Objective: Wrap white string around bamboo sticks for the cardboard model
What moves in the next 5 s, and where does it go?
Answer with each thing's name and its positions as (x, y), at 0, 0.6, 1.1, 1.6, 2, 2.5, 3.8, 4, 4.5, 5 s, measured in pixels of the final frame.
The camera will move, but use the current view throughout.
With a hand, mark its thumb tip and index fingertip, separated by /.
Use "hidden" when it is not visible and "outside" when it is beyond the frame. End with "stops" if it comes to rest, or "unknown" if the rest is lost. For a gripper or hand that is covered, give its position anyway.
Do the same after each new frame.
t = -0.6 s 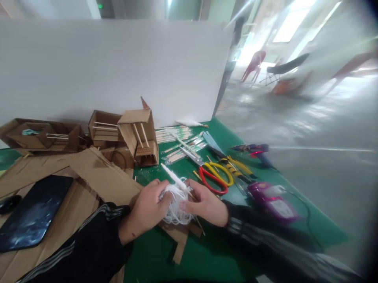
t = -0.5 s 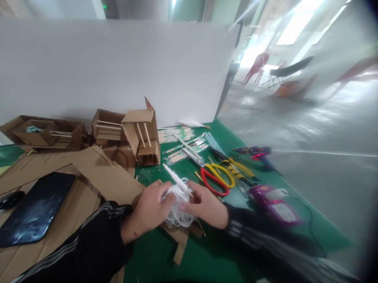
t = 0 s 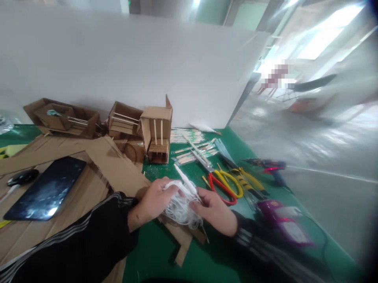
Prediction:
tangled bundle of white string: (180, 206) (180, 204) (185, 209) (184, 206) (180, 207) (186, 213) (182, 208) (181, 210) (187, 217) (187, 216)
bamboo stick wrapped in white string: (191, 188) (198, 185) (197, 185) (199, 183) (198, 185) (197, 186) (192, 200) (195, 203) (199, 211) (190, 198)
left hand: (177, 186)/(179, 195) (183, 187)/(188, 184) (193, 206)/(190, 199) (182, 195)/(179, 192) (180, 190)/(182, 187) (191, 197)/(189, 206) (172, 185)/(179, 184) (172, 186)/(177, 187) (186, 204)/(190, 187) (191, 201)/(193, 199)
right hand: (187, 204)/(191, 203) (194, 197)/(194, 195) (192, 197)/(190, 198) (196, 191)/(192, 198) (197, 192)/(195, 202) (197, 192)/(201, 204) (195, 208)/(203, 224) (197, 217)/(203, 227) (202, 223)/(211, 239) (198, 202)/(193, 213)

